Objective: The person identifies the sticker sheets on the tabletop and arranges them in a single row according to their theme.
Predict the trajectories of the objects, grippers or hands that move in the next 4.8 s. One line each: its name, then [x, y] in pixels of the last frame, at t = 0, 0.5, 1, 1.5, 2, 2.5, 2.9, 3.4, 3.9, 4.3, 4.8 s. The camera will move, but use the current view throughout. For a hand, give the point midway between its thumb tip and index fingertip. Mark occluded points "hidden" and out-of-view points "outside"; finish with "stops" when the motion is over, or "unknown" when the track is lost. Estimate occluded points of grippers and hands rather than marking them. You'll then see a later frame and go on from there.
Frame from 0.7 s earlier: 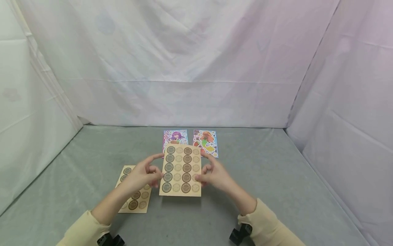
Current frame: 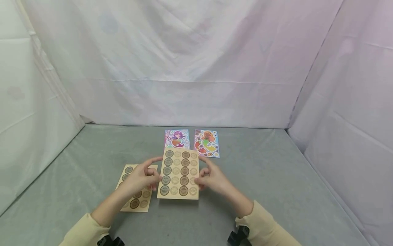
tan sheet of round stickers: [180, 174] [178, 177] [177, 180] [176, 183] [175, 185] stops
left hand: [162, 169] [161, 172] [161, 176] [161, 179] [159, 181] [159, 182] [159, 182] [159, 182] [160, 183] [160, 182] [160, 178]
right hand: [196, 169] [194, 172] [193, 175] [192, 177] [191, 181] [191, 182] stops

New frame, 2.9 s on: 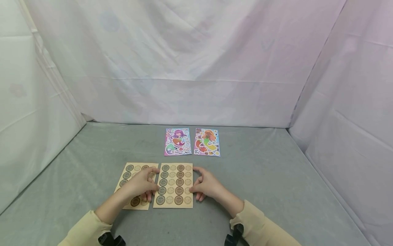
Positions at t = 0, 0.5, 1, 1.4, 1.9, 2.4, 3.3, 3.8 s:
left hand: [160, 181] [160, 180] [161, 181] [160, 180] [160, 176] [163, 168] [164, 151] [164, 144]
right hand: [191, 181] [188, 183] [189, 183] [188, 183] [189, 181] [191, 173] [198, 158] [198, 152]

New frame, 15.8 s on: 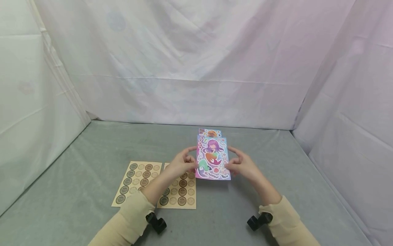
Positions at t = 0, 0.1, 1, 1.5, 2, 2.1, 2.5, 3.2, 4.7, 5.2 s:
purple-haired mermaid sticker sheet: [212, 158] [213, 159] [216, 165] [217, 169] [218, 172] [219, 172] [221, 176] [226, 181] [227, 186] [228, 186]
left hand: [198, 157] [198, 158] [200, 165] [202, 167] [203, 170] [204, 171] [207, 175] [212, 179] [213, 184] [213, 184]
right hand: [228, 157] [228, 157] [230, 164] [231, 166] [232, 167] [232, 167] [235, 170] [240, 174] [241, 181] [241, 181]

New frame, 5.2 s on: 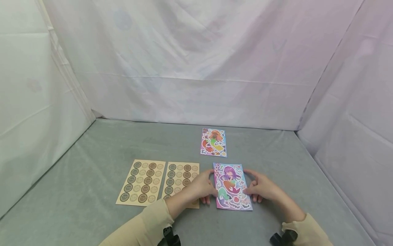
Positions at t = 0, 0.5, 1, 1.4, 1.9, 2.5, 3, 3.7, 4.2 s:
left hand: [217, 184] [216, 184] [216, 183] [218, 183] [218, 177] [214, 164] [212, 156] [209, 148] [207, 143]
right hand: [244, 182] [244, 182] [245, 182] [245, 181] [244, 177] [243, 166] [243, 155] [240, 149] [236, 145]

